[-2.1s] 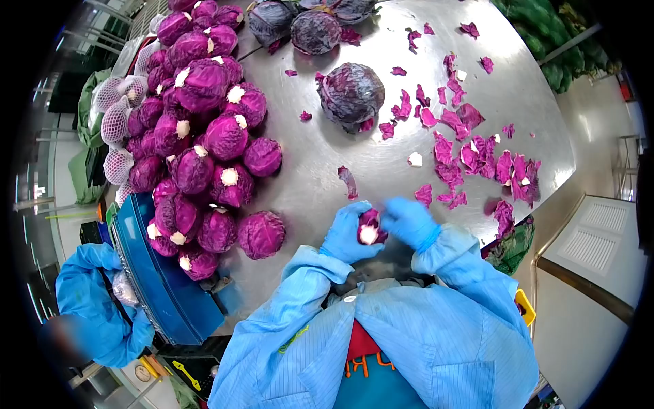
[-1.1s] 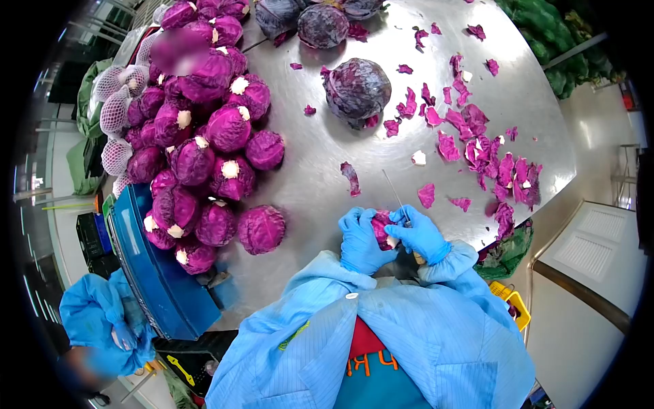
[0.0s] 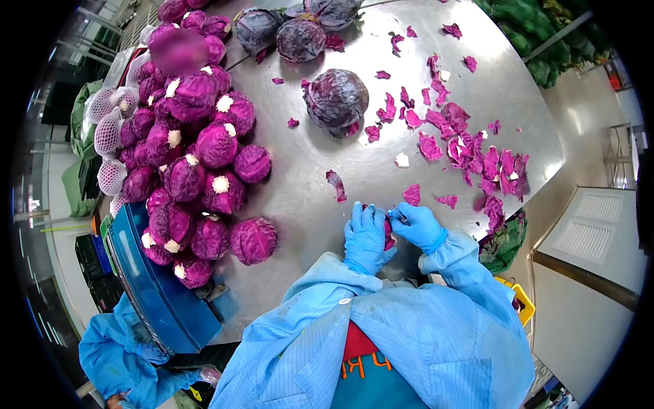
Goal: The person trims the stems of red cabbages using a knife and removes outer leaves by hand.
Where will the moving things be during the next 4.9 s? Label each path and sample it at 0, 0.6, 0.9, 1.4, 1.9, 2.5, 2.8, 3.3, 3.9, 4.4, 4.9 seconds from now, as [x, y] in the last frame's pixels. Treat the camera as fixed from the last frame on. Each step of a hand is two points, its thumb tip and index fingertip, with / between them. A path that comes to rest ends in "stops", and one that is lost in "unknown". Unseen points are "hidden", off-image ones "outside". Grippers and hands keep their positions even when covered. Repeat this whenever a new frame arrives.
peeled red cabbage: [382, 229] [383, 230] [374, 236] [374, 231] [363, 235] [359, 242] [348, 237] [353, 237] [340, 251] [338, 245] [331, 241]
small knife: [395, 216] [376, 194] [383, 199] [393, 205] [377, 210] [438, 179] [384, 226] [376, 193] [438, 169] [367, 215] hidden
large torn cabbage leaf: hidden hidden hidden hidden hidden hidden hidden [374, 221] [433, 188] [450, 186] [463, 157]
left hand: [392, 247]/[380, 211] [390, 243]/[378, 203] [381, 253]/[369, 213] [381, 252]/[373, 209] [375, 254]/[358, 214] [369, 256]/[345, 224] [361, 248]/[330, 221] [369, 251]/[336, 224] [330, 270]/[336, 224] [316, 250]/[337, 212] [297, 234]/[335, 208]
right hand: [390, 222]/[394, 217] [384, 216]/[388, 211] [430, 174]/[433, 171] [383, 209]/[384, 207] [368, 226]/[370, 202] [428, 193]/[432, 181] [371, 238]/[373, 211] [378, 216]/[378, 201] [435, 194]/[444, 172] [354, 229]/[358, 218] [455, 174]/[457, 165]

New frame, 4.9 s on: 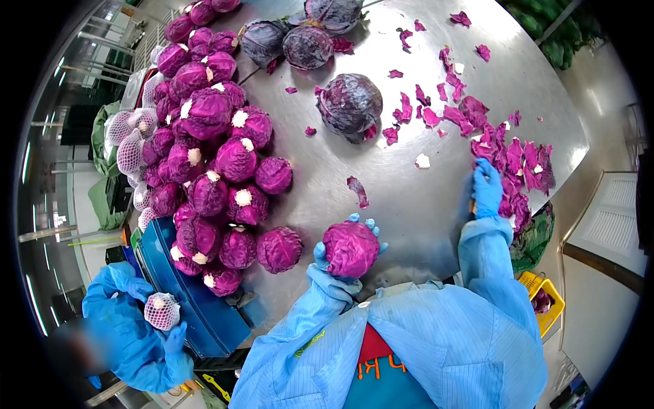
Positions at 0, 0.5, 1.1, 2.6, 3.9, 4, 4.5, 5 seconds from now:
peeled red cabbage: [350, 249] [382, 222] [386, 219] [396, 217] [376, 226] [377, 226] [385, 236] [376, 264]
small knife: hidden hidden [422, 180] [398, 196] [387, 206] [396, 197] [414, 211] [428, 180]
left hand: [317, 245]/[354, 216] [368, 215]/[387, 219] [399, 238]/[373, 202] [414, 232]/[382, 196] [394, 246]/[359, 209] [396, 248]/[362, 207] [399, 262]/[377, 210] [370, 292]/[384, 228]
right hand: [477, 172]/[479, 162] [445, 219]/[445, 205] [431, 197]/[422, 214] [404, 223]/[408, 196] [393, 230]/[391, 208] [403, 223]/[400, 203] [399, 233]/[396, 199] [434, 204]/[431, 185]

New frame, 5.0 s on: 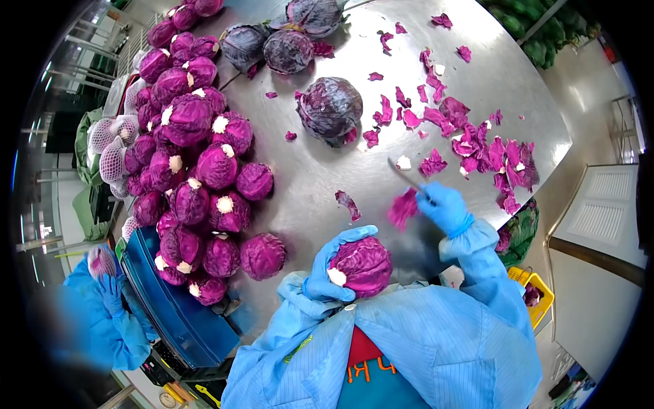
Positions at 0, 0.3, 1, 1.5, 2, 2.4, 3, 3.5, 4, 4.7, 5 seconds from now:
peeled red cabbage: [361, 267] [371, 257] [355, 238] [361, 233] [362, 224] [365, 233] [363, 232] [363, 229] [364, 234] [360, 237] [355, 254]
small knife: [410, 182] [414, 199] [380, 231] [370, 241] [369, 228] [380, 189] [368, 232] [361, 219] [385, 220] [349, 213] [365, 216]
torn cabbage leaf: [403, 209] [416, 153] stops
left hand: [356, 295]/[367, 231] [361, 283]/[364, 226] [371, 254]/[351, 215] [378, 249]/[346, 218] [381, 235]/[359, 215] [382, 249]/[349, 216] [379, 249]/[348, 217] [382, 243]/[363, 219] [380, 250]/[351, 217] [376, 254]/[351, 219] [370, 277]/[356, 233]
right hand: [417, 205]/[413, 186] [400, 210]/[392, 187] [374, 238]/[374, 226] [381, 251]/[394, 248] [378, 241]/[395, 239] [390, 198]/[395, 219] [379, 236]/[385, 248] [373, 227]/[384, 233] [369, 234]/[366, 206] [363, 243]/[368, 228] [395, 210]/[394, 201]

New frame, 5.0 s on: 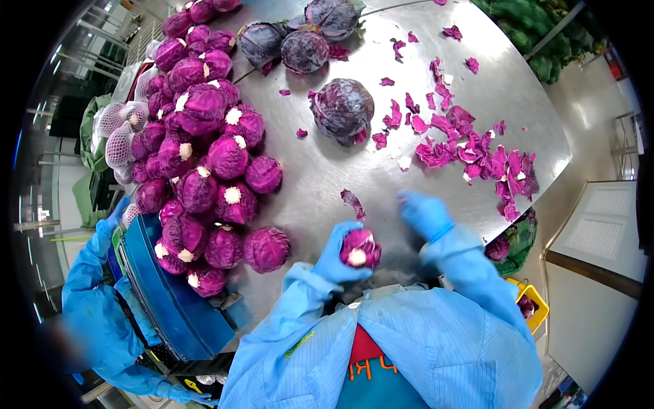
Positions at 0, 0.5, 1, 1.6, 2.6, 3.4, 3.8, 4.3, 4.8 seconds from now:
peeled red cabbage: [360, 251] [365, 232] [373, 221] [383, 220] [395, 219] [388, 216] [386, 215] [365, 218] [372, 221]
small knife: [372, 213] [398, 219] [384, 199] [399, 191] [403, 198] [380, 189] [383, 197] [387, 209] [389, 157]
left hand: [373, 274]/[362, 230] [374, 247]/[360, 205] [391, 230]/[367, 209] [397, 232]/[385, 205] [401, 228]/[393, 197] [392, 222]/[382, 196] [395, 223]/[388, 200] [377, 230]/[351, 202] [382, 233]/[358, 201]
right hand: [400, 209]/[399, 201] [382, 231]/[379, 213] [382, 224]/[387, 207] [393, 217]/[395, 212] [397, 216]/[389, 208] [386, 212]/[383, 199] [385, 211]/[383, 200] [374, 226]/[373, 201] [389, 177]/[394, 170]

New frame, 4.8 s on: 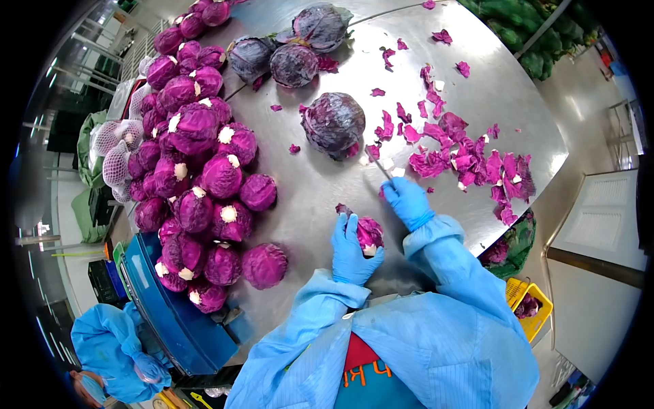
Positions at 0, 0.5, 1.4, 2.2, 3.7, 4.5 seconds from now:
peeled red cabbage: [367, 235] [367, 231] [354, 236] [351, 254] [348, 246] [331, 234]
small knife: [382, 170] [353, 202] [373, 215] [400, 178] [345, 227] [383, 212]
broad torn cabbage leaf: hidden hidden hidden [370, 242] [340, 190] [340, 190]
left hand: [378, 246]/[352, 216] [378, 244]/[354, 213] [369, 244]/[343, 222] [365, 265]/[337, 237] [369, 259]/[339, 214] [307, 228]/[330, 211]
right hand: [383, 189]/[387, 182] [363, 222]/[369, 216] [367, 236]/[362, 221] [399, 200]/[399, 202] [358, 247]/[353, 230] [366, 222]/[364, 209]

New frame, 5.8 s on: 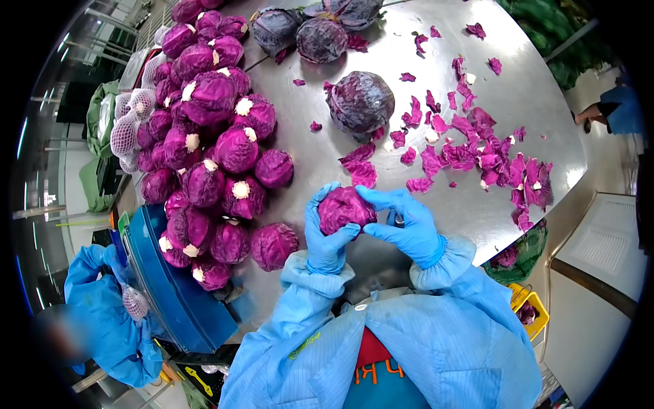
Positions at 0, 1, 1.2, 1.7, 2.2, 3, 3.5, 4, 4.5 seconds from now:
peeled red cabbage: [345, 213] [353, 220] [349, 218] [339, 211] [326, 200] [323, 204] [332, 208] [330, 204] [336, 199]
small knife: [399, 217] [408, 183] [407, 184] [393, 213] [393, 202] [369, 208] [369, 178] [388, 177] [368, 179]
left hand: [356, 229]/[330, 190] [331, 223]/[358, 195] [337, 228]/[346, 192] [362, 228]/[324, 187] [315, 209]/[315, 181] [328, 214]/[300, 191] [343, 221]/[307, 191] [326, 216]/[307, 185] [345, 208]/[314, 185]
right hand: [371, 228]/[370, 199] [386, 211]/[382, 198] [383, 216]/[381, 201] [365, 225]/[369, 203] [382, 244]/[374, 224] [349, 210]/[357, 198] [357, 211]/[364, 199] [360, 218]/[366, 198] [363, 204]/[369, 187]

